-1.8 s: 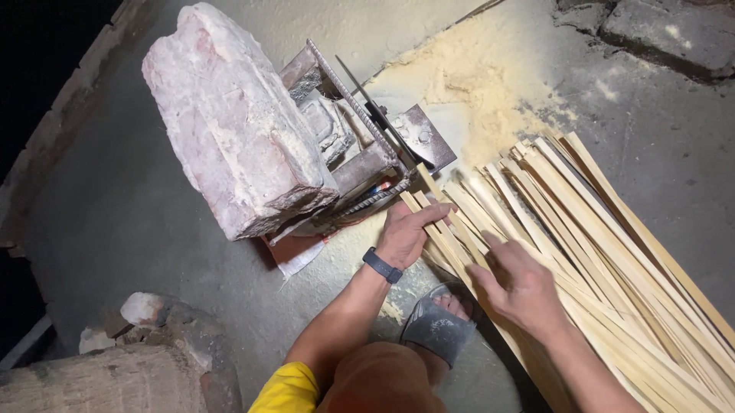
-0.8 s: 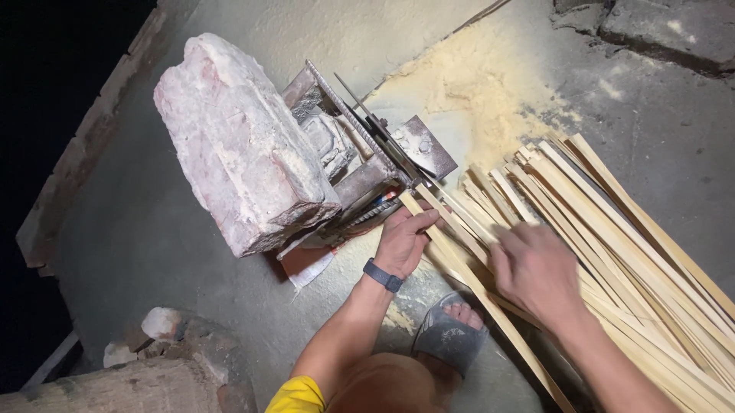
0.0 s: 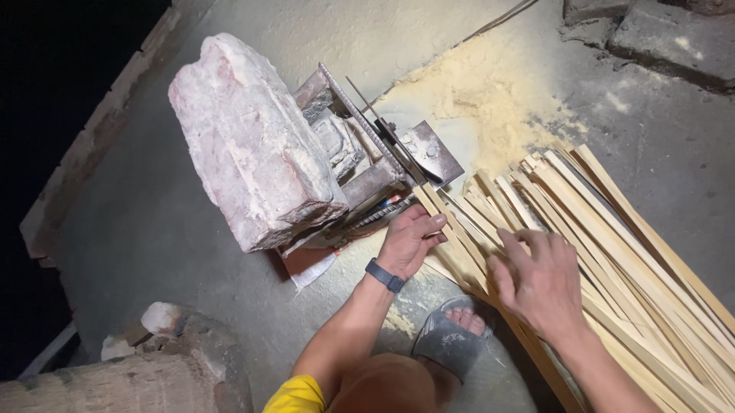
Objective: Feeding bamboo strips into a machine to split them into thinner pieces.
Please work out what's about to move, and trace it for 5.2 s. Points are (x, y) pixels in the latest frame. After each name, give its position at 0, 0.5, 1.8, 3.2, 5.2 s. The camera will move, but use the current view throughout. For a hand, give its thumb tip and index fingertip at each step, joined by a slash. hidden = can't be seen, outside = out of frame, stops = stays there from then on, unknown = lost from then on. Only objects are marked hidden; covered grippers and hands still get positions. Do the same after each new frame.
large bundle of bamboo strips: (620, 287) (620, 287) (620, 287) outside outside
small handful of bamboo strips: (488, 289) (444, 222) hidden hidden hidden
left hand: (439, 218)/(439, 211) (439, 220)/(442, 212) (462, 255)/(463, 259) outside/(727, 378) outside
right hand: (492, 254)/(490, 239) (464, 232)/(460, 208) (557, 273)/(565, 256) outside unknown

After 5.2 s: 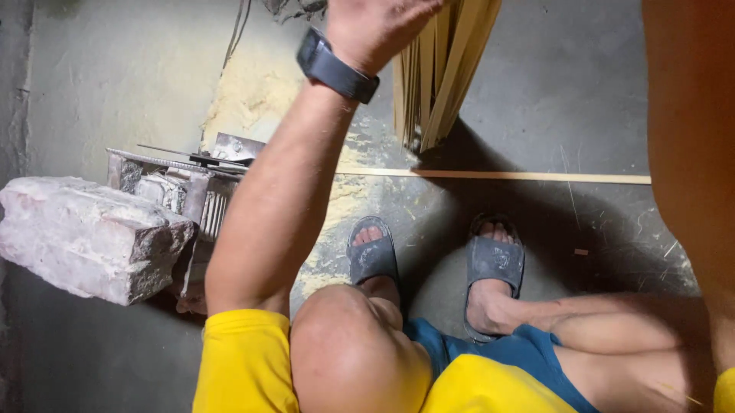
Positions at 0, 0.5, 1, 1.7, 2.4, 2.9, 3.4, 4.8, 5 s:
large bundle of bamboo strips: (442, 57) (433, 66) (556, 68) (461, 248) (415, 256) (413, 243) (404, 247) (352, 224) (297, 217)
single long bamboo strip: (551, 177) (551, 177) (551, 177) (551, 177) (477, 170) (514, 192) (544, 210) (295, 167) (274, 167)
left hand: outside/(430, 0) (491, 4)/outside (498, 104)/(514, 35) (406, 240)/(429, 212) (300, 222)/(311, 214) (291, 204)/(308, 186) (286, 202)/(305, 185) (265, 206)/(294, 194) (236, 210)/(269, 180)

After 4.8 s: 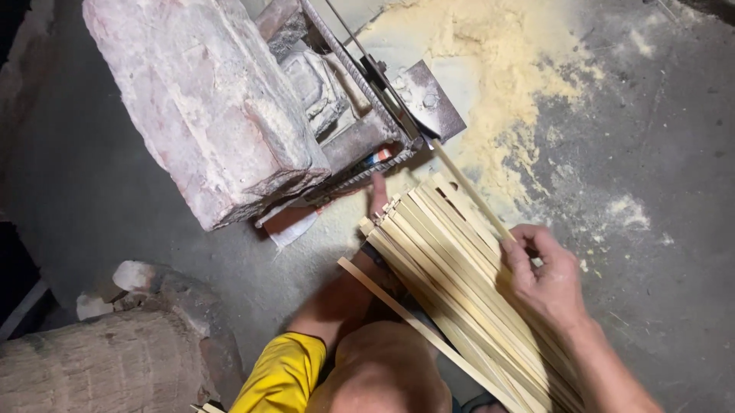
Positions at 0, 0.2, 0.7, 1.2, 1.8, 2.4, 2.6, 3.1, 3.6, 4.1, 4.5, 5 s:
large bundle of bamboo strips: (482, 304) (473, 308) (463, 304) (471, 300) (464, 296) (473, 304) (466, 300) (468, 302) (466, 295) (475, 304) (470, 302) (466, 305)
single long bamboo strip: (505, 233) (500, 235) (458, 188) (638, 356) (638, 356) (638, 356) (638, 356) (638, 356) hidden hidden hidden hidden
left hand: (393, 178)/(434, 195) (386, 197)/(447, 195) (411, 203)/(440, 194) (430, 191)/(437, 184) (427, 194)/(438, 186) (430, 188)/(434, 180) (429, 189)/(434, 184) (428, 187)/(429, 182) (426, 191)/(428, 180) (428, 189)/(429, 185) (423, 189)/(425, 190) (423, 203)/(430, 189)
right hand: (507, 246)/(506, 244) (508, 242)/(508, 240) (481, 212)/(467, 185) (505, 228)/(499, 207) (460, 191)/(454, 169) (483, 239)/(481, 235) (481, 214)/(481, 201) (464, 197)/(460, 172) (465, 200)/(461, 183) (486, 227)/(492, 205) (481, 213)/(475, 199) (457, 185)/(455, 196)

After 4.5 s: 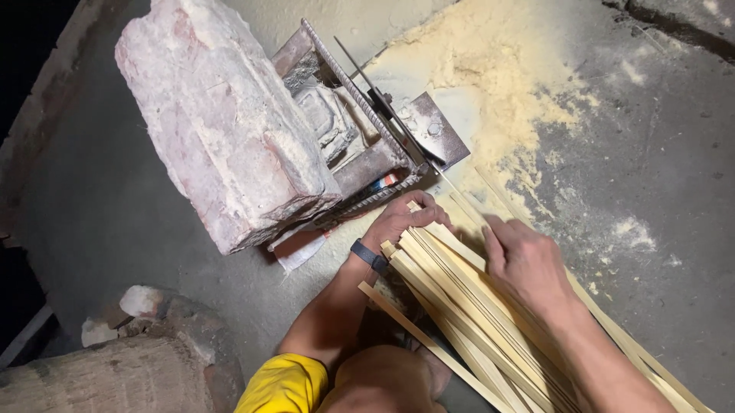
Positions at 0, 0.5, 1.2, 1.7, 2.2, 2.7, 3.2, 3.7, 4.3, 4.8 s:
left hand: (432, 210)/(434, 211) (433, 223)/(439, 210) (435, 226)/(441, 213) (435, 223)/(444, 205) (435, 221)/(441, 205) (435, 217)/(439, 209) (442, 213)/(443, 207) (443, 217)/(441, 205) (436, 221)/(439, 212) (440, 216)/(438, 202)
right hand: (490, 232)/(483, 219) (465, 206)/(463, 217) (499, 239)/(484, 220) (511, 264)/(513, 242) (489, 254)/(491, 243) (460, 209)/(454, 185) (494, 247)/(491, 232) (480, 226)/(475, 204) (473, 219)/(468, 202) (504, 260)/(506, 237)

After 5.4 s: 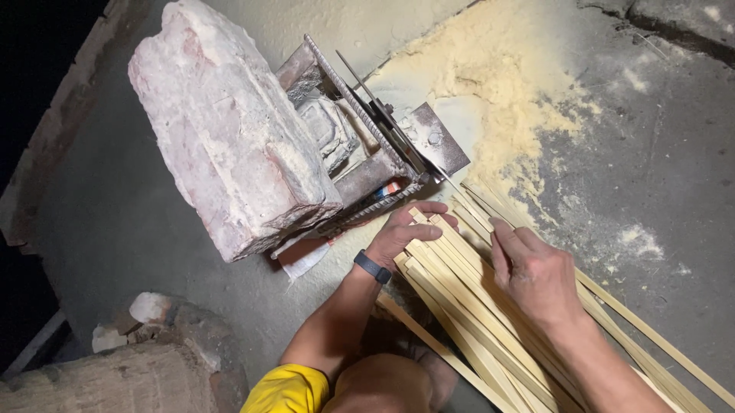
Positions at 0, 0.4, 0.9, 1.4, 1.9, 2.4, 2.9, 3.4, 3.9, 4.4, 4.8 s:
right hand: (491, 236)/(488, 218) (460, 214)/(458, 195) (495, 263)/(492, 249) (470, 214)/(468, 206) (479, 225)/(474, 212) (504, 254)/(511, 232) (461, 210)/(460, 196) (500, 267)/(497, 254) (481, 227)/(477, 215) (488, 229)/(485, 221) (472, 212)/(473, 199)

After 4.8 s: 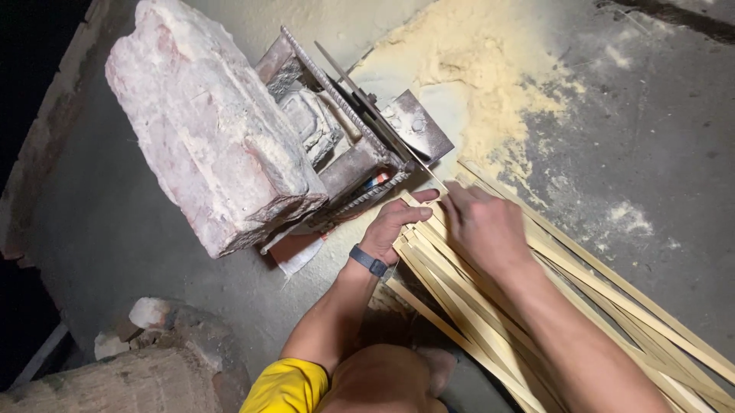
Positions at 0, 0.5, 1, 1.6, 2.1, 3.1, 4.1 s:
left hand: (427, 213)/(439, 194) (419, 230)/(443, 199) (425, 219)/(433, 207) (431, 226)/(432, 211) (427, 227)/(441, 209) (420, 217)/(428, 202) (426, 212)/(427, 208)
right hand: (458, 202)/(459, 189) (498, 276)/(502, 267) (460, 210)/(455, 196) (492, 296)/(502, 282) (490, 249)/(489, 242) (488, 265)/(492, 252) (474, 284)/(484, 265)

